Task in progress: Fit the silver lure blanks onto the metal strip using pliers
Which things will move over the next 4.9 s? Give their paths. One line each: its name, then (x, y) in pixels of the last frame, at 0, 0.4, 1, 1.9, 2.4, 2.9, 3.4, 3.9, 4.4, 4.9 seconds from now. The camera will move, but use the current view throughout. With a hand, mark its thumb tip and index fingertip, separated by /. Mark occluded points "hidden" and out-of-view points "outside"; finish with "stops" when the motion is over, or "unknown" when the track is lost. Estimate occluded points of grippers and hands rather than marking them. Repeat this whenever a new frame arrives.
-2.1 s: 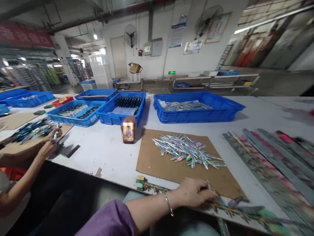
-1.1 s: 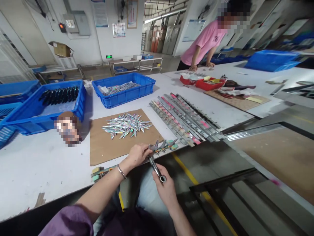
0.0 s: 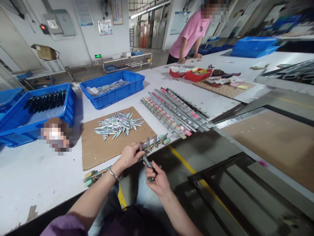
metal hand tool (pliers): (148, 165) (149, 162) (150, 165) (154, 161) (157, 159) (155, 161) (159, 163) (154, 160) (158, 162) (155, 159)
silver lure blank: (141, 147) (140, 147) (138, 147) (143, 140) (144, 141) stops
left hand: (143, 151)/(143, 152) (141, 150)/(143, 151) (142, 151)/(144, 146) (146, 142)/(146, 143) (148, 143)/(146, 143) (149, 144)/(148, 146) stops
right hand: (153, 161)/(143, 166) (152, 167)/(149, 161) (152, 158)/(148, 163) unknown

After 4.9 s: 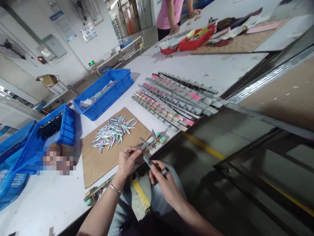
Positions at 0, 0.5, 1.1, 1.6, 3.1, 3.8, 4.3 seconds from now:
metal hand tool (pliers): (152, 167) (150, 162) (150, 164) (153, 167) (154, 167) (162, 188) (149, 197)
silver lure blank: (138, 149) (138, 146) (138, 147) (140, 149) (142, 148) (130, 162) (130, 162)
left hand: (141, 151)/(140, 154) (141, 150)/(140, 152) (141, 151)/(141, 151) (144, 152)/(142, 154) (144, 153)/(144, 153) (122, 177)/(123, 172) (122, 175)/(125, 171)
right hand: (152, 165)/(150, 164) (158, 169)/(151, 162) (156, 169)/(152, 162) (155, 165)/(149, 167) (158, 162)/(152, 169) (159, 189)/(161, 185) (145, 197)/(151, 194)

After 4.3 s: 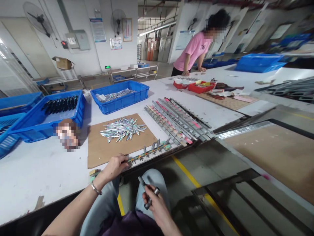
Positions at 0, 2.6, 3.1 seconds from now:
metal hand tool (pliers): (146, 188) (150, 181) (146, 172)
silver lure blank: hidden (127, 151) (134, 150)
left hand: (126, 163)/(129, 161) (133, 155)/(133, 156) (138, 153)/(138, 156)
right hand: (145, 186)/(146, 188) (145, 180)/(147, 179) (143, 173)/(143, 170)

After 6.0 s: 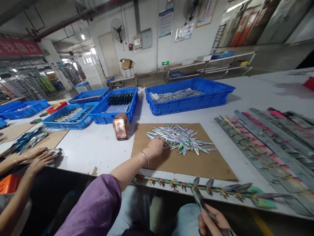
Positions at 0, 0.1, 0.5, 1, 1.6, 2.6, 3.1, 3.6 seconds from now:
metal hand tool (pliers): hidden (205, 209) (205, 216) (188, 201) (181, 194) (186, 201) (187, 201) (189, 201)
silver lure blank: hidden hidden (166, 138) (174, 168) (168, 157) (178, 167) (181, 171) (182, 173)
left hand: (163, 145)/(163, 143) (162, 145)/(164, 143) (163, 139)/(165, 141) (180, 164)/(176, 154) (175, 158)/(170, 165) (183, 173)/(182, 174) (186, 175)/(183, 178) (186, 177)/(182, 180)

